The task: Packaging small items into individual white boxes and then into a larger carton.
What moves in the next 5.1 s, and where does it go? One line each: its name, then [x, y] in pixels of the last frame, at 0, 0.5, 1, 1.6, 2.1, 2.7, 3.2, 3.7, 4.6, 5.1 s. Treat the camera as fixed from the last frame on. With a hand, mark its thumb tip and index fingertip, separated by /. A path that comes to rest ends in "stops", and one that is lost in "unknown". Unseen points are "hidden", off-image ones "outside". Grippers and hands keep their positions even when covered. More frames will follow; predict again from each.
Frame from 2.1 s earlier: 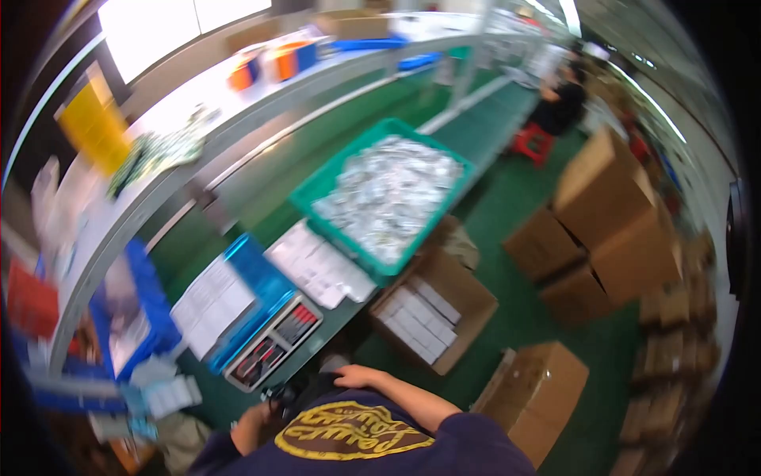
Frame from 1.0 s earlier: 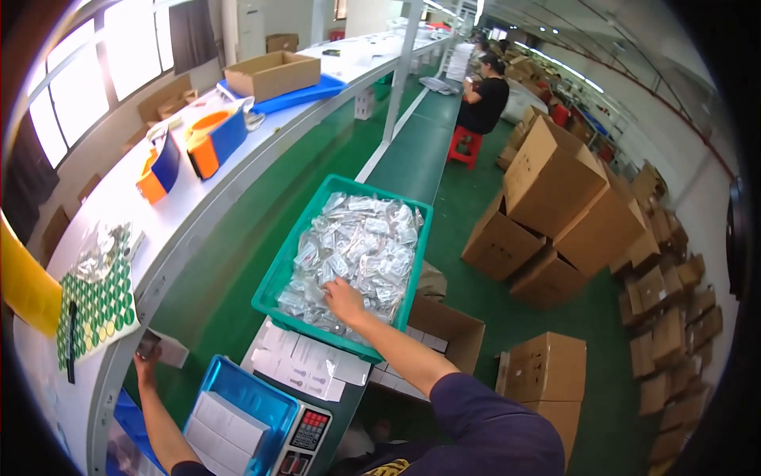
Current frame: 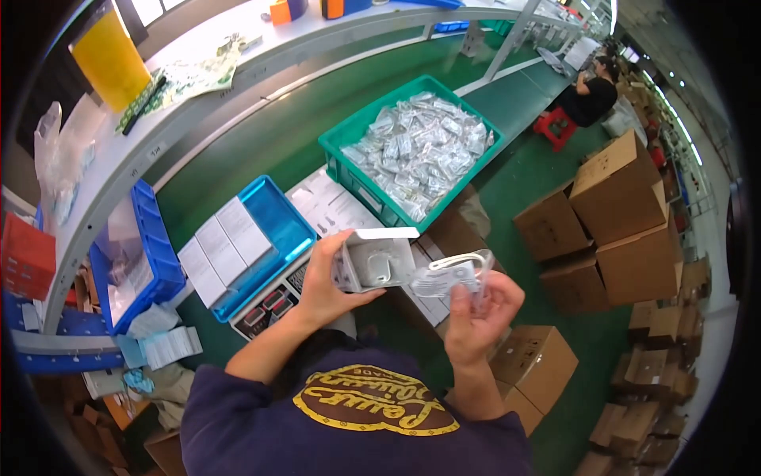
white product box: [377, 261] [367, 281] [351, 320] [367, 354] [375, 354] [331, 275] [270, 213] stops
flat unfolded white box: [333, 208] [333, 208] [333, 208] [333, 208] [333, 208] [333, 208] [333, 208] [333, 208] [333, 208] [347, 239]
bagged white cable: [452, 276] [403, 291] [337, 324] hidden hidden hidden hidden hidden hidden hidden
left hand: [375, 289]/[345, 234] [373, 302]/[339, 260] [366, 353]/[317, 301] [370, 343]/[371, 312] [375, 335]/[368, 296] [315, 252]/[302, 235] [254, 198]/[240, 185] [292, 238]/[286, 202] [200, 273]/[188, 266] [210, 325]/[219, 327]
right hand: [452, 288]/[486, 273] [412, 307]/[437, 308] [371, 360]/[381, 326] [387, 338]/[392, 319] [393, 330]/[379, 314] [362, 342]/[368, 306] [379, 338]/[378, 320] [375, 330]/[374, 314] [357, 265]/[358, 239] [364, 273]/[373, 258]

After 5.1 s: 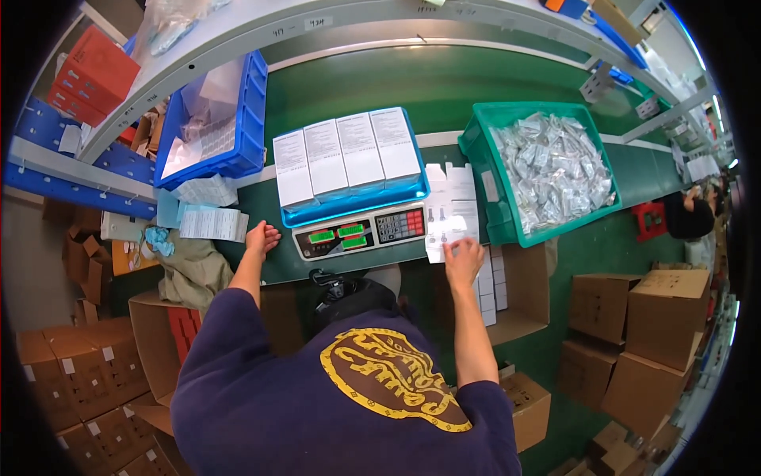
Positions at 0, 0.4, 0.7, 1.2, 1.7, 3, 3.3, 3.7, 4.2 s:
flat unfolded white box: [452, 212] [449, 228] [488, 226] [520, 246] [537, 296] [592, 416] [549, 279] [554, 285] [587, 367]
left hand: [264, 220]/[272, 226] [262, 219]/[273, 226] [260, 218]/[272, 226] [260, 218]/[272, 225] [261, 218]/[273, 227] [256, 217]/[264, 224] [255, 216]/[263, 224] [251, 211]/[261, 218] [252, 215]/[254, 226]
right hand: [443, 250]/[458, 241] [461, 252]/[480, 243] [513, 279]/[522, 265] [551, 309]/[567, 291] [540, 297]/[547, 274] [590, 364]/[582, 369] [567, 317]/[556, 319] [564, 309]/[551, 305] [540, 305]/[530, 290]

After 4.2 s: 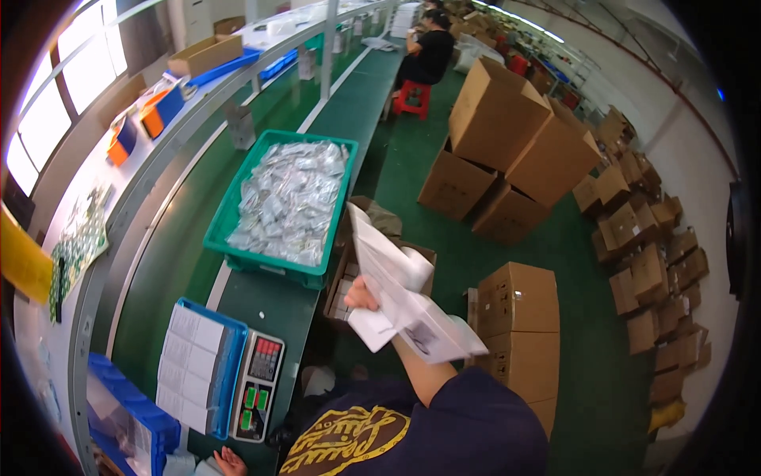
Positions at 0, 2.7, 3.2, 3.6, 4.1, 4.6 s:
flat unfolded white box: [407, 292] [271, 313] [248, 323] [266, 303] [285, 298] [268, 308]
right hand: [362, 290]/[349, 290] [310, 292]/[293, 306] [317, 291]/[308, 294] [330, 281]/[324, 280] [312, 296]/[312, 287] [297, 345]/[289, 332]

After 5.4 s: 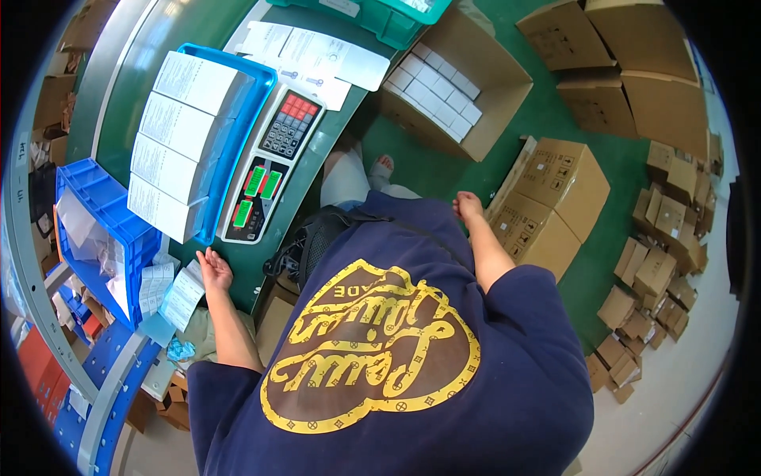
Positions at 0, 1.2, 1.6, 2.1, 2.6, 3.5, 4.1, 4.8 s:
white product box: hidden hidden hidden hidden hidden [497, 196] [547, 233] [432, 208]
bagged white cable: hidden outside outside outside outside [483, 158] hidden hidden
left hand: [196, 251]/[206, 248] [212, 262]/[226, 262] [219, 270]/[228, 263] [224, 269]/[227, 262] [158, 296]/[162, 290] [495, 225]/[482, 133] [517, 241]/[502, 146] [410, 169]/[364, 118]
right hand: [457, 193]/[456, 191] outside outside outside outside [515, 207]/[492, 136] [548, 193]/[511, 143] [438, 232]/[422, 142]

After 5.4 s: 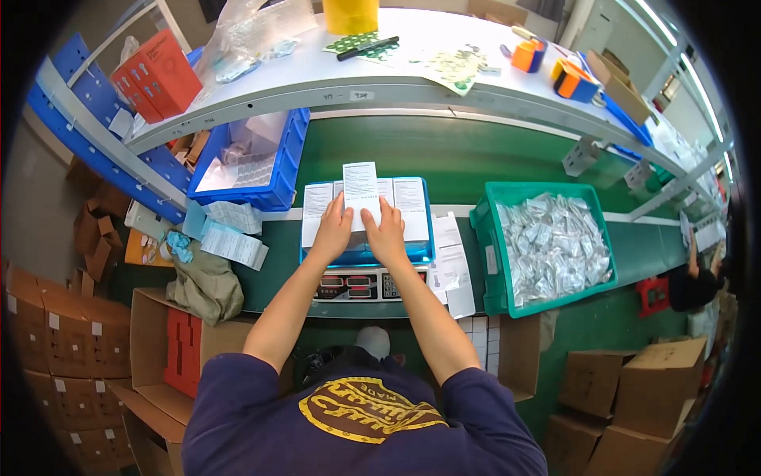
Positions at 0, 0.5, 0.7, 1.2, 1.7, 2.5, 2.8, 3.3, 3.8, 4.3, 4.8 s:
white product box: [410, 209] [410, 209] [410, 209] [410, 209] [410, 209] [417, 210] [419, 213] [417, 216] [449, 237] [512, 417] [521, 401]
white product box: [361, 196] [365, 194] [365, 194] [365, 194] [365, 194] [294, 221] [297, 222] [293, 222] [272, 202] [436, 319] [492, 338]
white product box: [316, 213] [316, 213] [316, 213] [316, 213] [316, 213] [327, 221] [328, 222] [325, 223] [314, 218] [454, 352] [497, 352]
white product box: [340, 193] [340, 193] [340, 193] [340, 193] [340, 193] [357, 216] [359, 218] [356, 220] [359, 223] [481, 376] [508, 369]
white product box: [385, 193] [385, 193] [385, 193] [385, 193] [385, 193] [383, 211] [386, 213] [384, 214] [400, 223] [502, 397] [517, 385]
left hand: [351, 210]/[342, 192] [282, 223]/[291, 218] [253, 269]/[263, 270] [255, 257]/[264, 258] [283, 222]/[286, 220] [287, 226]/[281, 212] [296, 228]/[290, 221] [299, 232]/[289, 231] [234, 237]/[259, 206] [425, 328]/[428, 297] [494, 326]/[489, 331]
right hand: [364, 213]/[381, 197] [420, 246]/[421, 236] [454, 318]/[449, 316] [451, 333]/[452, 325] [428, 267]/[431, 255] [414, 222]/[438, 207] [410, 223]/[429, 212] [410, 225]/[423, 221] [485, 270]/[476, 257] [507, 446]/[510, 434] [534, 402]/[532, 398]

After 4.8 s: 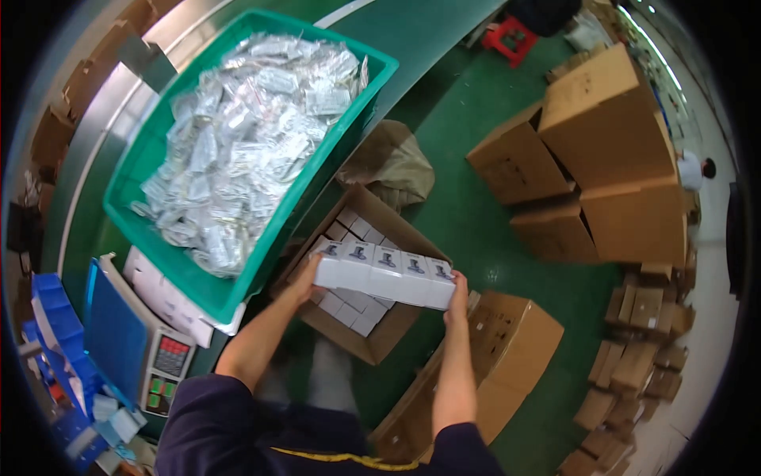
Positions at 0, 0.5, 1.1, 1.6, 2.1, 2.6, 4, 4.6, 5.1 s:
white product box: [441, 283] [412, 274] [388, 278] [391, 276] hidden hidden hidden hidden hidden
white product box: [329, 264] [323, 238] [323, 231] [332, 232] hidden hidden hidden hidden hidden
white product box: [356, 267] [343, 247] [337, 243] [343, 245] hidden hidden hidden hidden hidden
white product box: [385, 273] [366, 257] [356, 254] [363, 255] hidden hidden hidden hidden hidden
white product box: [414, 278] [391, 265] [375, 265] [379, 264] hidden hidden hidden hidden hidden
white product box: [149, 62] [149, 62] [149, 62] [149, 62] [149, 62] [149, 62] hidden [75, 206] [109, 406]
bagged white cable: hidden hidden hidden hidden hidden [316, 128] hidden [75, 200] [108, 420]
left hand: [317, 253]/[325, 255] [308, 230]/[313, 236] [334, 222]/[326, 219] [354, 233]/[345, 226] [321, 329]/[321, 318] [210, 412]/[210, 392] [154, 404]/[150, 391] [132, 402]/[119, 386] [139, 434]/[80, 405]
right hand: [457, 272]/[452, 266] [427, 273]/[425, 265] [397, 265]/[395, 273] [378, 257]/[382, 256] [374, 301]/[374, 292] [305, 154]/[316, 116] [91, 124]/[90, 116] [80, 194]/[80, 185] [96, 440]/[74, 402]

